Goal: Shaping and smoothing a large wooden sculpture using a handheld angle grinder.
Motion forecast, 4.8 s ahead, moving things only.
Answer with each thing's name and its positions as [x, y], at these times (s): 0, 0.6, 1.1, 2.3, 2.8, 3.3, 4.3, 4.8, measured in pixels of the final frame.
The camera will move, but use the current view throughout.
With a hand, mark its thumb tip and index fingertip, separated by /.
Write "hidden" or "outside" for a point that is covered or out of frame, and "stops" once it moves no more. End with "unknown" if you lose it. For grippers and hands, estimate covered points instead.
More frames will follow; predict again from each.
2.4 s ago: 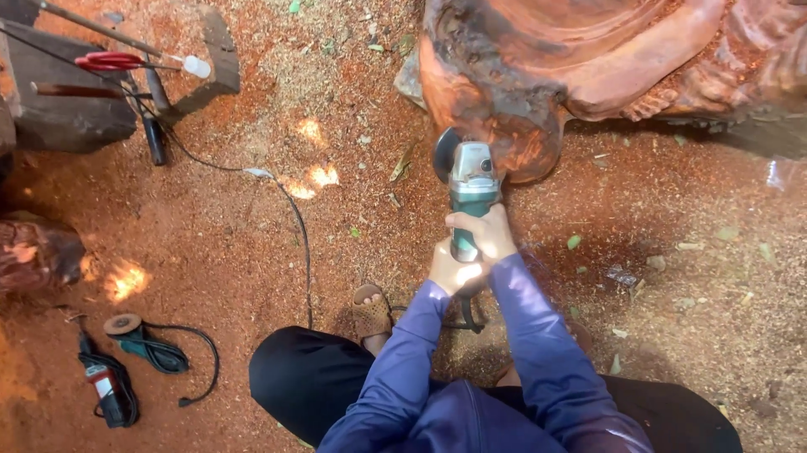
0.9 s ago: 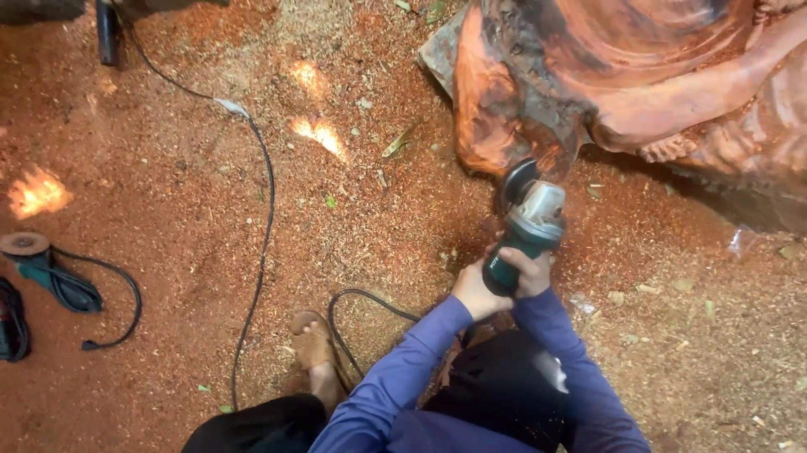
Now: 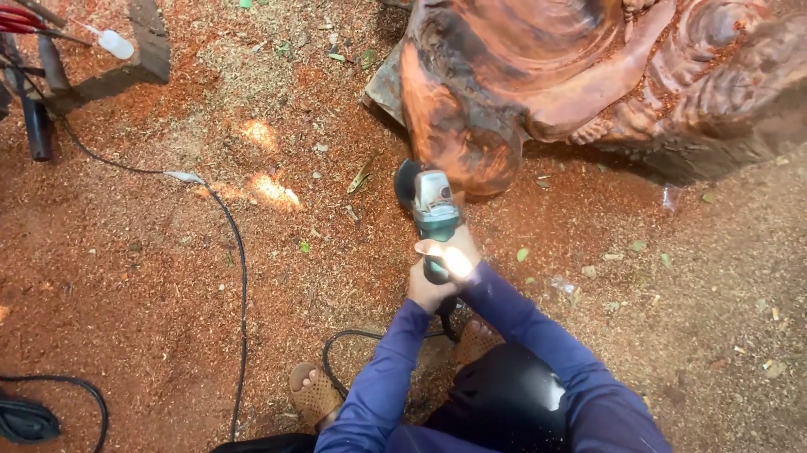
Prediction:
teal and silver angle grinder: [436, 220] [496, 222] [491, 221] [472, 226] [488, 230] [510, 220] [488, 226] [495, 225]
left hand: [469, 284]/[450, 264] [504, 293]/[486, 268] [505, 290]/[484, 267] [482, 292]/[465, 269] [491, 296]/[475, 273] [511, 289]/[493, 264] [487, 291]/[472, 262] [493, 291]/[484, 269]
right hand: [402, 235]/[418, 223] [470, 246]/[474, 228] [467, 248]/[472, 230] [447, 253]/[454, 234] [461, 249]/[468, 224] [486, 240]/[487, 221] [471, 246]/[478, 236] [475, 246]/[476, 235]

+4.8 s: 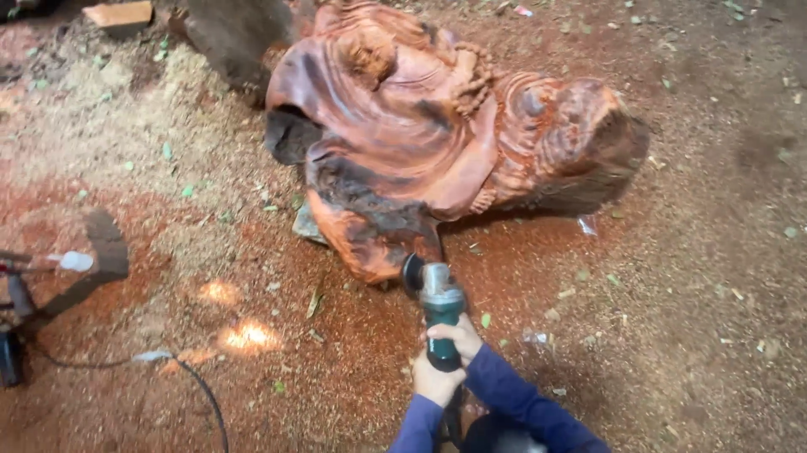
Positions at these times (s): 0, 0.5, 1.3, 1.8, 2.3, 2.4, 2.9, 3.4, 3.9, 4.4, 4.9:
teal and silver angle grinder: [441, 305] [415, 329] [425, 329] [434, 313] [426, 299] [420, 301] [407, 309] [422, 291] [413, 302] [365, 317] [395, 313]
left hand: [465, 368]/[451, 349] [450, 398]/[427, 374] [455, 392]/[427, 368] [455, 366]/[432, 350] [460, 366]/[440, 345] [455, 368]/[436, 348] [452, 369]/[431, 352] [465, 355]/[446, 339] [463, 363]/[441, 349] [436, 395]/[408, 363] [475, 348]/[452, 339]
right hand: [427, 331]/[426, 320] [402, 358]/[404, 336] [404, 355]/[408, 332] [414, 344]/[416, 320] [410, 332]/[408, 318] [403, 334]/[402, 320] [390, 351]/[393, 329] [403, 330]/[406, 310] [403, 345]/[407, 322] [339, 366]/[365, 344] [392, 348]/[400, 324]

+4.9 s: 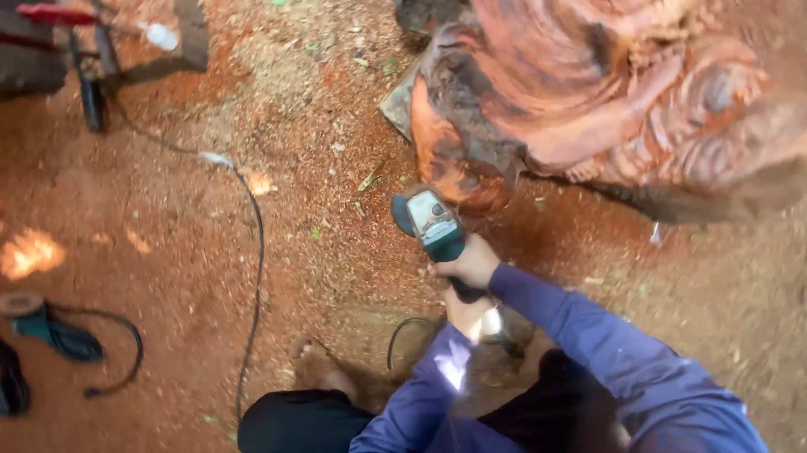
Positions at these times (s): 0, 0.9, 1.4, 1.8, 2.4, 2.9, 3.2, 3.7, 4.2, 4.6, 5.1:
teal and silver angle grinder: [441, 239] [497, 189] [490, 191] [485, 194] [481, 212] [481, 213] [482, 214] [483, 214] [486, 213] [482, 220] [481, 221]
left hand: [493, 298]/[477, 280] [545, 245]/[527, 236] [539, 249]/[520, 237] [533, 251]/[515, 239] [536, 264]/[517, 254] [534, 266]/[517, 255] [536, 268]/[519, 257] [538, 267]/[521, 255] [537, 272]/[519, 257] [533, 279]/[518, 260] [533, 279]/[518, 259]
right hand: [429, 271]/[442, 252] [490, 219]/[496, 206] [481, 227]/[487, 210] [475, 227]/[482, 212] [480, 244]/[481, 231] stops

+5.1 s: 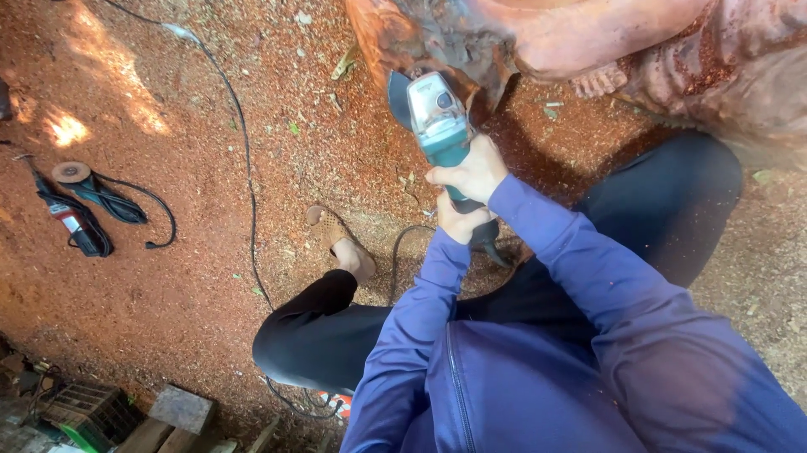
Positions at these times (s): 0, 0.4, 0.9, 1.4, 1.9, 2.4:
teal and silver angle grinder: [444, 140] [444, 140] [446, 139] [455, 138] [458, 136] [461, 132]
right hand: [430, 177]/[443, 154] [433, 176]/[444, 156] [431, 171]/[449, 173] [436, 169]/[451, 169] [439, 172]/[453, 152] [440, 171]/[454, 151]

